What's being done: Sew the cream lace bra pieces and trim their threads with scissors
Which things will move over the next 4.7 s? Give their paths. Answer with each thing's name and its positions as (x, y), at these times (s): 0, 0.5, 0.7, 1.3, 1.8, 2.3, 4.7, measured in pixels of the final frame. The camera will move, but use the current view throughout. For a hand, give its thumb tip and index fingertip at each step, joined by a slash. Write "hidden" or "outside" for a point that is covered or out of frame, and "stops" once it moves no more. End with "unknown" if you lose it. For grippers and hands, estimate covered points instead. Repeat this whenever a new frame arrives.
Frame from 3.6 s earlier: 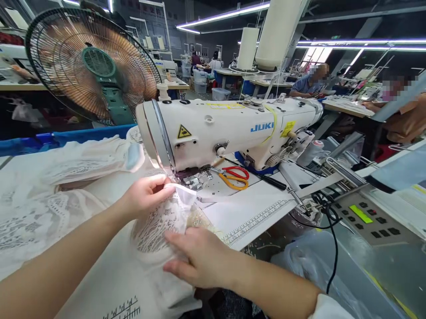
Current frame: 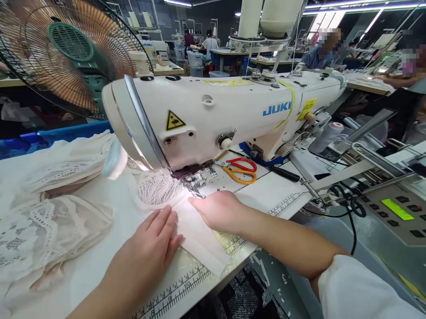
cream lace bra piece: (163, 192) (164, 188) (162, 187) (178, 196) (162, 187) (156, 182) (137, 156)
cream lace bra piece: (47, 235) (47, 235) (47, 235) (47, 235) (47, 235) (47, 235) (20, 248)
left hand: (177, 233)/(175, 213) (185, 231)/(177, 208) (187, 230)/(179, 206) (175, 211)/(171, 191) (195, 236)/(200, 235) (186, 222)/(194, 216) (36, 203)/(55, 216)
right hand: (204, 213)/(192, 204) (205, 212)/(196, 208) (206, 213)/(194, 208) (211, 219)/(205, 219) (217, 229)/(206, 226) (214, 222)/(197, 209) (198, 218)/(191, 208)

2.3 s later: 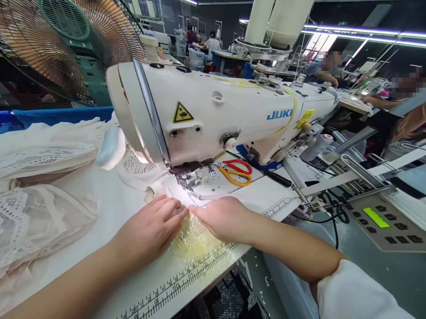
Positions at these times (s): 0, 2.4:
cream lace bra piece: (150, 177) (130, 147)
cream lace bra piece: (37, 222) outside
left hand: (179, 221)/(187, 215) (4, 191)/(27, 207)
right hand: (207, 222)/(190, 208) (191, 218)/(184, 207)

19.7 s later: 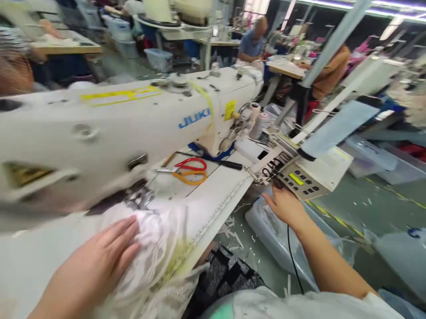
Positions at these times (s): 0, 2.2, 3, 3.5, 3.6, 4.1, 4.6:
cream lace bra piece: hidden hidden hidden (186, 311) outside outside (134, 318)

